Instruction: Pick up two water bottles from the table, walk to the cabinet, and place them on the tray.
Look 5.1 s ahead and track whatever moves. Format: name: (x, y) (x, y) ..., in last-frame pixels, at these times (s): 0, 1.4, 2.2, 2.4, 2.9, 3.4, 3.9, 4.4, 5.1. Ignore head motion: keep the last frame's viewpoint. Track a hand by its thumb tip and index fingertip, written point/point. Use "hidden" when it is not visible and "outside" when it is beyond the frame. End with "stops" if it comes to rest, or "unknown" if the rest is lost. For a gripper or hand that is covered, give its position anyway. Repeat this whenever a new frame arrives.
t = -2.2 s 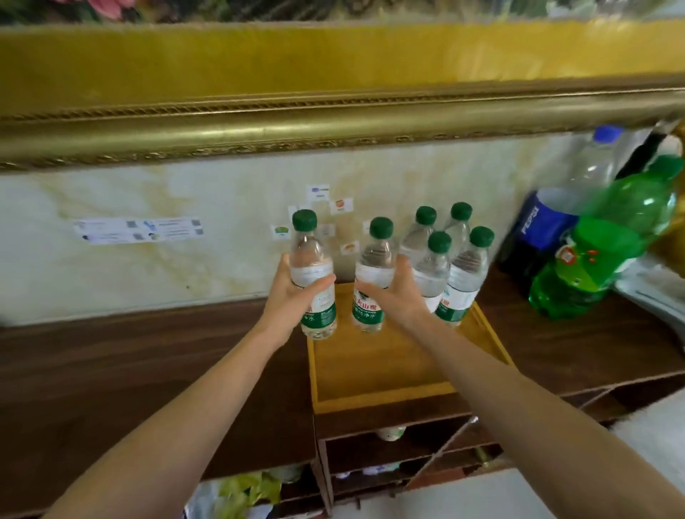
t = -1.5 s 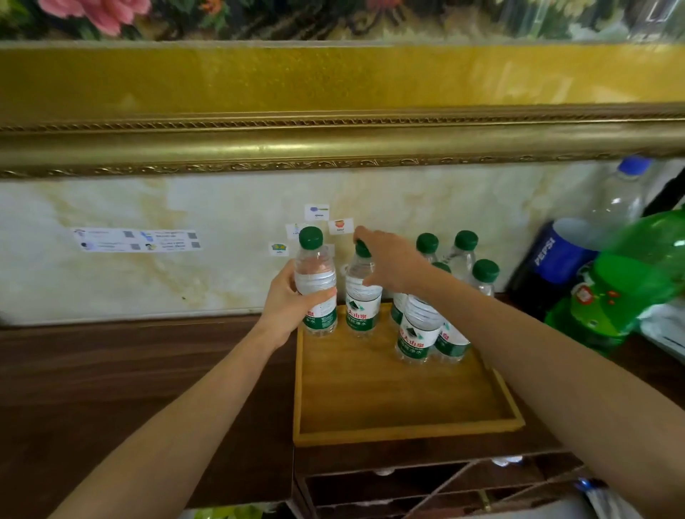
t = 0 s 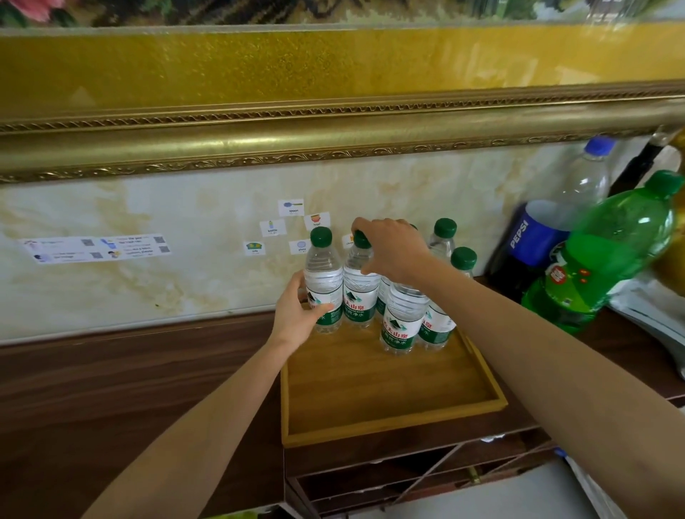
left hand: (334, 306)/(312, 271) (166, 391)/(157, 360) unknown
right hand: (362, 261)/(358, 232) (183, 346)/(175, 329) unknown

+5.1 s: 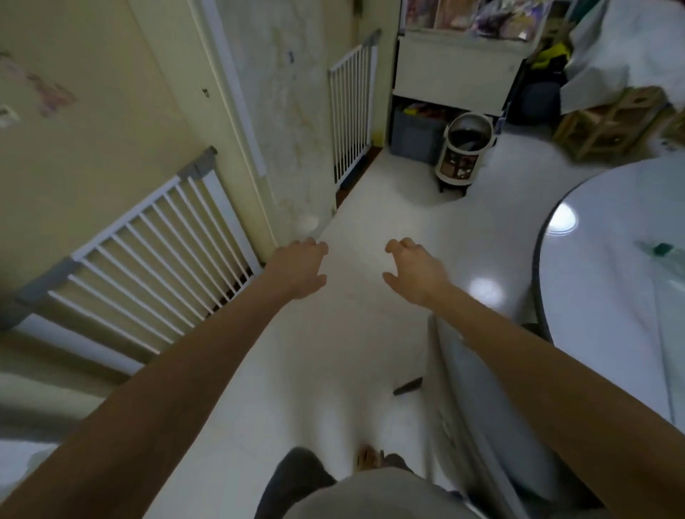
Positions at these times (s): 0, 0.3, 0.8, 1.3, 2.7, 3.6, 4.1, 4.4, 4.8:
clear water bottle with green cap: (673, 258) (673, 258) (673, 258) (673, 258) outside (683, 180) (479, 173) (390, 183) (325, 276)
clear water bottle with green cap: outside outside outside outside outside (612, 191) (423, 157) (333, 164) (265, 237)
left hand: (326, 272)/(324, 248) (346, 199)/(346, 185) (473, 153)/(483, 150) (615, 179)/(635, 182) (681, 252)/outside outside/(670, 200) (468, 163)/(467, 170) (375, 171)/(376, 183) (308, 258)/(313, 286)
right hand: (384, 271)/(389, 250) (400, 218)/(406, 205) (513, 201)/(529, 197) (651, 236)/(680, 241) outside (634, 190)/(622, 200) (436, 158)/(426, 172) (343, 167)/(333, 178) (281, 244)/(263, 252)

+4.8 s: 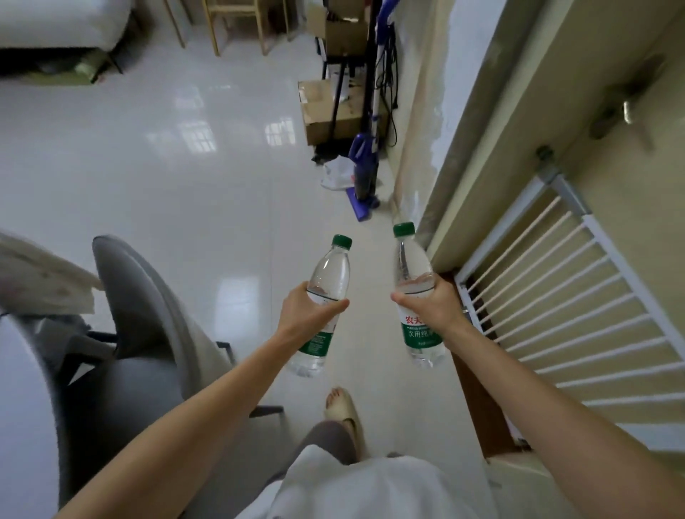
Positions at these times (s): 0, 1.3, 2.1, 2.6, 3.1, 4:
clear water bottle with green cap: (322, 306) (113, 48) outside outside outside outside
clear water bottle with green cap: (417, 296) (165, 24) outside outside outside outside
left hand: (348, 301)/(327, 289) (123, 40)/(109, 42) outside outside outside outside
right hand: (390, 297)/(405, 286) (158, 34)/(166, 27) outside outside outside outside

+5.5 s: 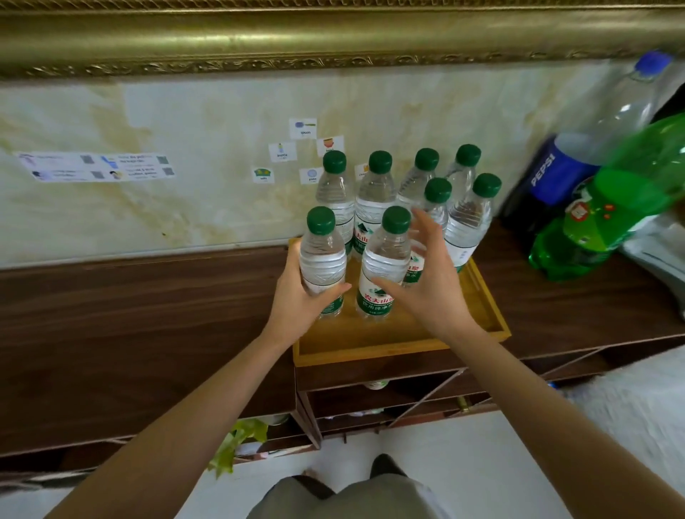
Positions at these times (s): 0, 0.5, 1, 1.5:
clear water bottle with green cap: (323, 263) (324, 262) (338, 242) (338, 239)
clear water bottle with green cap: (384, 264) (379, 254) (379, 241) (380, 239)
left hand: (351, 287)/(322, 241) (340, 293)/(322, 242) (353, 271)/(326, 225) (347, 274)/(324, 232)
right hand: (370, 279)/(409, 209) (380, 253)/(383, 202) (378, 243)/(382, 177) (383, 246)/(392, 174)

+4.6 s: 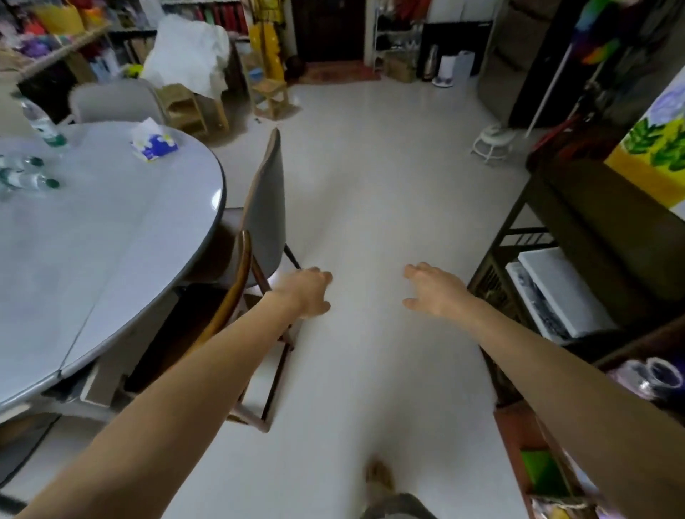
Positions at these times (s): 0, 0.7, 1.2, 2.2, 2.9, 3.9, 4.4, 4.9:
clear water bottle with green cap: (17, 164) (17, 164) (17, 164) (17, 164) (17, 164) (13, 161) (33, 129) (54, 124)
left hand: (326, 297)/(327, 277) (340, 148)/(340, 143) (332, 104)/(329, 104) (203, 90)/(196, 95) (129, 120)/(117, 126) (38, 154)/(29, 163) (28, 115)/(16, 117) (44, 108)/(28, 107)
right hand: (403, 296)/(408, 273) (373, 152)/(374, 145) (358, 101)/(357, 98) (210, 83)/(201, 86) (108, 101)/(89, 100) (47, 129)/(30, 125) (52, 123)/(38, 122) (63, 120)/(49, 120)

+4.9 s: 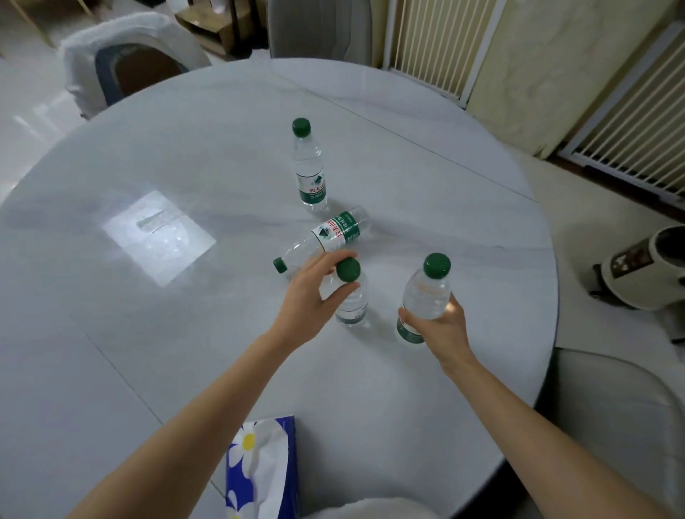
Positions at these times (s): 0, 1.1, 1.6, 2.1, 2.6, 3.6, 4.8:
clear water bottle with green cap: (349, 291) outside hidden hidden hidden outside outside
clear water bottle with green cap: (424, 299) (187, 402) hidden hidden outside outside outside
left hand: (355, 284)/(354, 256) outside unknown
right hand: (399, 312)/(417, 290) (167, 451)/(175, 398) unknown

